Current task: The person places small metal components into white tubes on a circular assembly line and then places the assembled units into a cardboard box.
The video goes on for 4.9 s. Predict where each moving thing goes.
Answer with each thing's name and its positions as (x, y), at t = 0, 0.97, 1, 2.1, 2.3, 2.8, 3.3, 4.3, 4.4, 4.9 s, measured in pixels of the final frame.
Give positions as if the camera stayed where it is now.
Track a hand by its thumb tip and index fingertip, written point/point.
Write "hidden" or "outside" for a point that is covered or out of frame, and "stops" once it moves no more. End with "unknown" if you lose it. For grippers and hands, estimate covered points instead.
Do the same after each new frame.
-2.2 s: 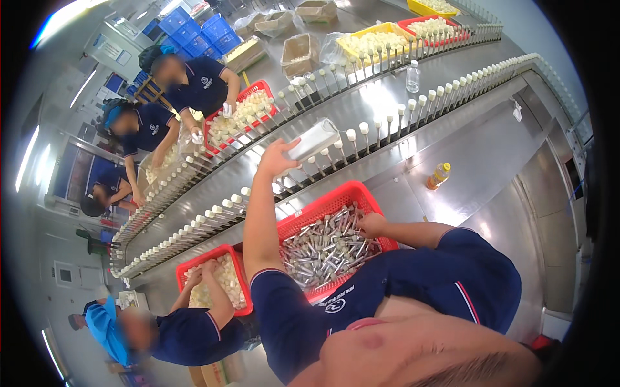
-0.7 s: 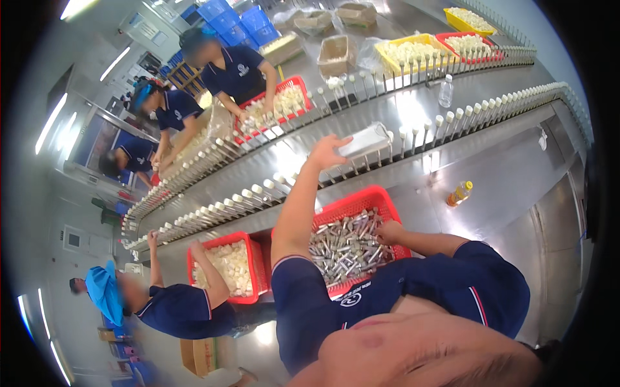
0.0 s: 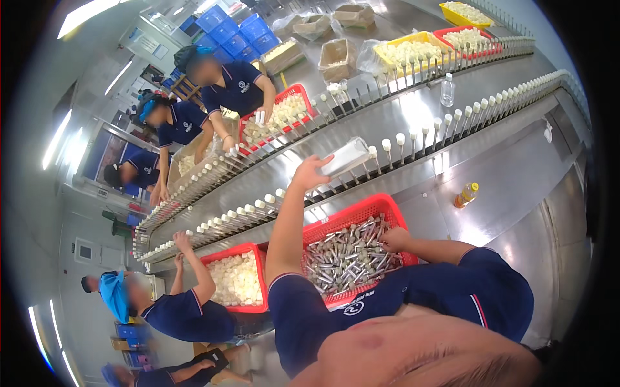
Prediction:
white plastic-wrapped pressing block: (341, 160) (336, 158) (339, 158) (346, 155) (358, 150) (331, 150) (353, 153) (352, 154) (356, 153) (341, 149)
left hand: (329, 180)/(332, 156) (325, 180)/(327, 157) (327, 180)/(329, 156) (337, 177)/(338, 153) (345, 172)/(348, 148) (321, 174)/(323, 150) (342, 176)/(345, 152) (338, 175)/(340, 153) (343, 174)/(346, 152) (328, 173)/(330, 147)
right hand: (385, 245)/(384, 242) (383, 245)/(383, 242) (383, 245)/(383, 242) (386, 244)/(387, 242) (387, 242)/(386, 240) (386, 242)/(388, 239) (387, 242)/(389, 240) (387, 245)/(387, 243) (386, 245)/(387, 242) (370, 194)/(363, 191)

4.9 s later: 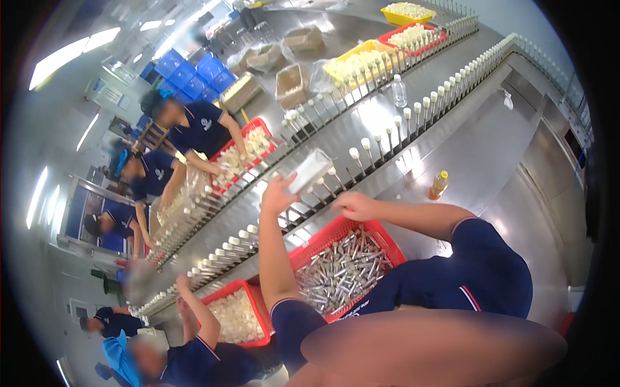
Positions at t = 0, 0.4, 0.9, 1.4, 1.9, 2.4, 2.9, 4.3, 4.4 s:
white plastic-wrapped pressing block: (306, 173) (325, 165) (311, 163) (325, 167) (332, 147) (327, 163) (322, 150) (353, 143) (357, 139)
left hand: (298, 199)/(295, 174) (317, 189)/(309, 173) (343, 294)/(337, 290) (342, 302)/(339, 304) (339, 300)/(336, 303) (334, 303)/(331, 307) (328, 302)/(325, 308) stops
right hand: (342, 210)/(335, 209) (323, 189)/(304, 167) (321, 176)/(314, 152) (333, 180)/(313, 160) (338, 161)/(322, 139) (329, 183)/(315, 160) (324, 167)/(311, 145) (355, 161)/(340, 142) (361, 158)/(346, 139)

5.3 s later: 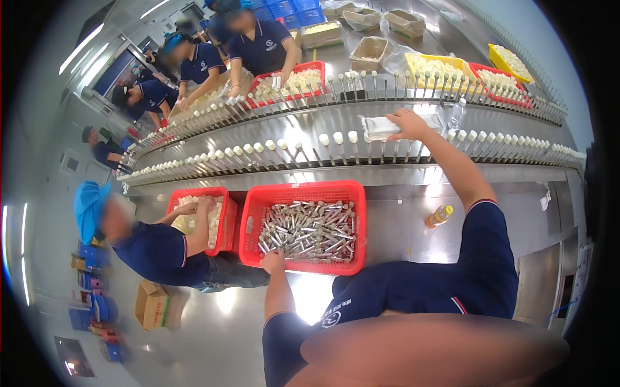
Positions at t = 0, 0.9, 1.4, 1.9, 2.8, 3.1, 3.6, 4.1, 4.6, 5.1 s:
white plastic-wrapped pressing block: (398, 126) (390, 129) (385, 120) (413, 126) (406, 125) (401, 118) (418, 124) (404, 125) (406, 111) (412, 125)
right hand: (391, 141)/(388, 116) (384, 145)/(380, 118) (379, 135)/(379, 110) (407, 142)/(404, 116) (401, 139)/(400, 114) (392, 133)/(393, 108) (413, 139)/(414, 117) (402, 140)/(401, 115) (401, 123)/(400, 99) (407, 141)/(403, 114)

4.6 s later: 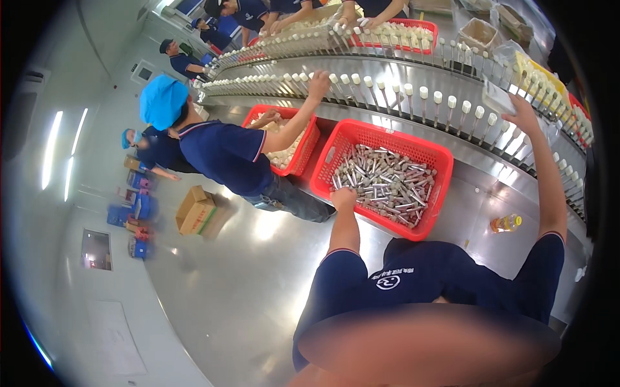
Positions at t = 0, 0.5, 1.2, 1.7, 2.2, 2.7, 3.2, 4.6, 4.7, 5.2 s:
white plastic-wrapped pressing block: (513, 108) (514, 124) (500, 117) (520, 126) (505, 120) (504, 110) (517, 129) (480, 110) (493, 116) (496, 97)
right hand: (506, 117)/(511, 93) (506, 137)/(509, 109) (493, 128)/(496, 102) (511, 137)/(515, 112) (497, 132)/(500, 106) (495, 120)/(498, 95) (508, 140)/(514, 117) (471, 121)/(476, 99) (483, 128)/(489, 105) (485, 107)/(493, 87)

